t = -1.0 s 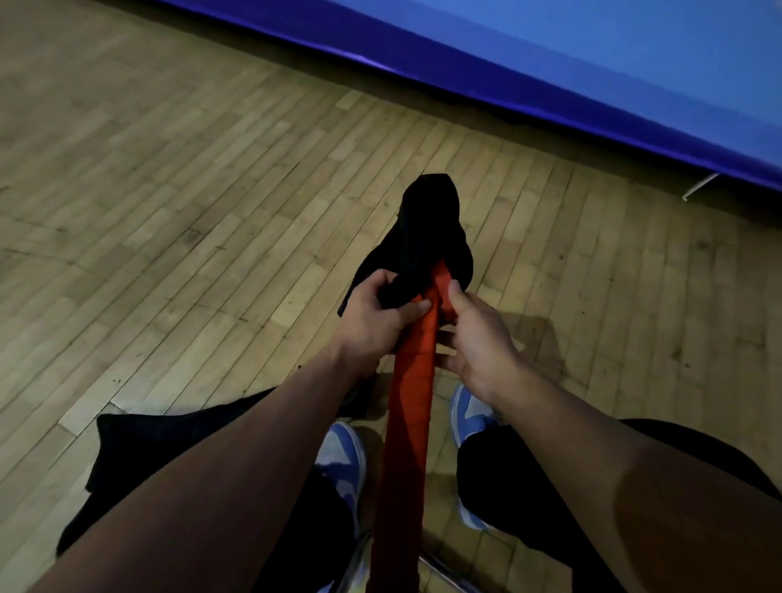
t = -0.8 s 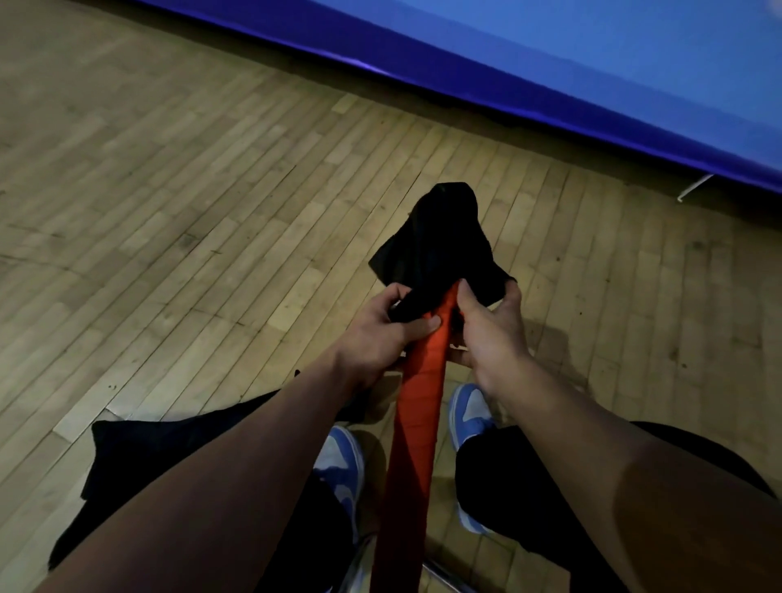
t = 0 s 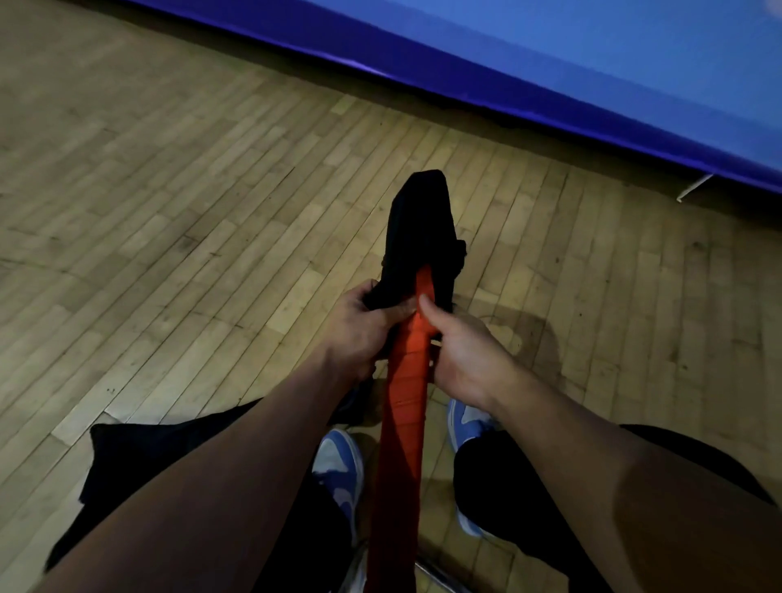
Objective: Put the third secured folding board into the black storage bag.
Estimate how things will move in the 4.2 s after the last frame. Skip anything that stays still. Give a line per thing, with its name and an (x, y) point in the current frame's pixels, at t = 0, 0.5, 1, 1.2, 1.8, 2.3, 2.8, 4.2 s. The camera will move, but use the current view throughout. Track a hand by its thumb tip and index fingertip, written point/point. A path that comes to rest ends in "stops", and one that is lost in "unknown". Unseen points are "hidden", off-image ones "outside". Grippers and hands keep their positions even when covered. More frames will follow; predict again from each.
red folded board with yellow end: (404, 403) (402, 439) hidden hidden hidden hidden hidden hidden
black drawstring storage bag: (419, 235) (430, 298) (361, 249) (272, 301) (265, 436) (317, 404) (324, 394) (283, 312)
other black storage bags: (153, 450) (153, 450) (153, 450) (153, 450) (153, 450) (153, 450) (223, 374) (254, 197)
left hand: (420, 305)/(407, 294) (419, 319)/(424, 315) (312, 150)/(315, 184) (200, 205)/(188, 251) (246, 397)/(240, 397) (327, 427)/(299, 394) (317, 404)/(297, 375) (289, 311)/(294, 291)
right hand: (420, 294)/(404, 303) (448, 310)/(430, 322) (370, 199)/(352, 246) (243, 282)/(244, 319) (272, 366)/(284, 392) (349, 412)/(345, 411) (320, 390)/(327, 389) (257, 280)/(287, 296)

